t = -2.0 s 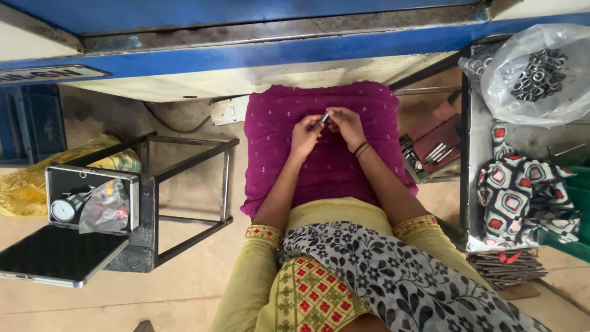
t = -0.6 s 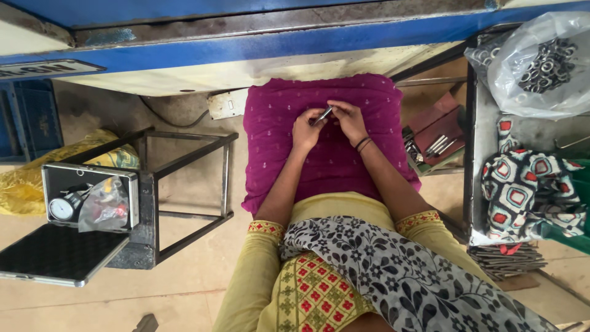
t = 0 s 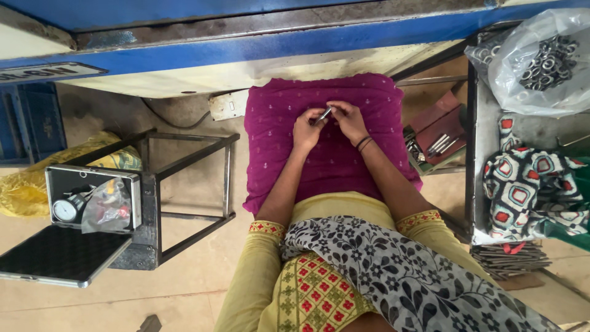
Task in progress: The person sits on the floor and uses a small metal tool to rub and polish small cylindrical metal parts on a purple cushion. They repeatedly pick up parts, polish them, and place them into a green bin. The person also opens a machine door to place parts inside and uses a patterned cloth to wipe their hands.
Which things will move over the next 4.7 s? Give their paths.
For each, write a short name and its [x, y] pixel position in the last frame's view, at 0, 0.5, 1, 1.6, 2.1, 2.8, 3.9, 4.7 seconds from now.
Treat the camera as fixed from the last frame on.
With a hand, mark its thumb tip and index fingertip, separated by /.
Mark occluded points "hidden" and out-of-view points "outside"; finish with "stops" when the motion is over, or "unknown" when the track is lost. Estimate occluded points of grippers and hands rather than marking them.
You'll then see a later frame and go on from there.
steel cylindrical pin tool: [324, 114] [325, 114] [326, 112] [325, 113] [323, 111] [336, 118] [328, 129] [329, 130]
small metal ring: [328, 110] [328, 109] [329, 107] [327, 107] [327, 106] [328, 113] [320, 129] [320, 130]
left hand: [325, 120]/[323, 110] [325, 120]/[323, 111] [322, 114]/[327, 110] [324, 117]/[326, 109] [324, 117]/[324, 109] [327, 127]/[316, 106] [321, 133]/[319, 124] [320, 126]/[316, 135]
right hand: [333, 109]/[328, 104] [332, 110]/[328, 105] [334, 104]/[330, 107] [333, 107]/[327, 103] [337, 112]/[328, 102] [341, 126]/[339, 121] [339, 132]/[335, 128] [338, 133]/[335, 129]

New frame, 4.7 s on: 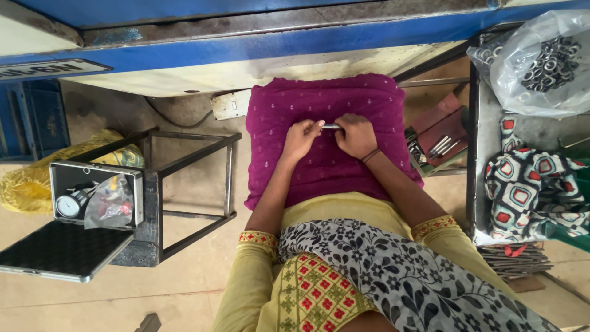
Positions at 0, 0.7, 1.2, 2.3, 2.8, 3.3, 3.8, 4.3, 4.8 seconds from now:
left hand: [323, 123]/[319, 132] [323, 131]/[322, 121] [326, 132]/[324, 125] [329, 134]/[327, 125] [319, 121]/[327, 119] [321, 125]/[326, 123] [316, 118]/[321, 112] [322, 125]/[323, 114] [324, 125]/[323, 120]

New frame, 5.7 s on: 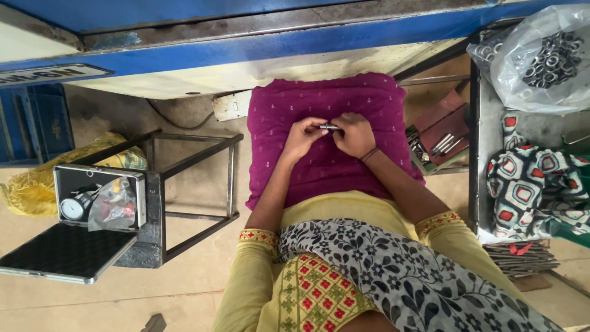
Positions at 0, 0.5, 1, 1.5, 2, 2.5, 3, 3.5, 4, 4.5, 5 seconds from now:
left hand: [325, 132]/[326, 121] [316, 120]/[325, 118] [321, 125]/[325, 122] [323, 130]/[323, 117] [324, 129]/[325, 119] [319, 124]/[323, 121] [318, 122]/[323, 120] [322, 125]/[324, 118] stops

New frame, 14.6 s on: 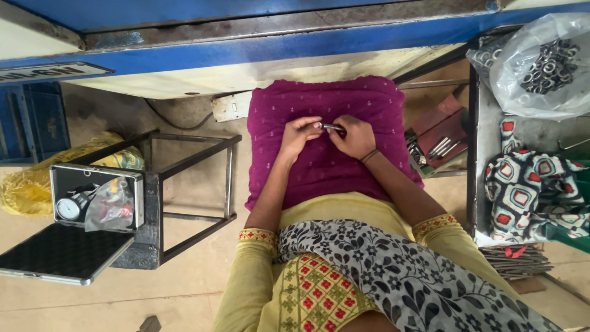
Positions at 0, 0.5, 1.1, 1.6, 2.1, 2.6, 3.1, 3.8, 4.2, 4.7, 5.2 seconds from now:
steel cylindrical pin tool: [333, 127] [331, 128] [334, 128] [434, 143] outside [404, 124] [384, 123] [386, 132] [383, 130] [389, 130] [427, 77]
small metal ring: [320, 125] [320, 127] [324, 126] [433, 136] hidden hidden hidden hidden hidden hidden hidden
small metal ring: hidden hidden hidden hidden hidden hidden hidden hidden [407, 117] [421, 117] [474, 98]
left hand: [317, 125]/[319, 118] [315, 123]/[319, 117] [321, 127]/[324, 120] [421, 135]/[423, 130] [489, 153]/[491, 161] [417, 116]/[422, 115] [395, 105]/[400, 114] [403, 114]/[412, 117] [401, 119]/[407, 112] [413, 119]/[414, 117] [457, 48]/[466, 60]
right hand: [330, 130]/[335, 126] [328, 133]/[334, 126] [329, 133]/[333, 119] [423, 140]/[422, 139] outside [502, 126]/[505, 116] [530, 75]/[537, 66] [456, 110]/[450, 101] [412, 118]/[411, 112] [424, 126]/[427, 115] [483, 110]/[484, 96]

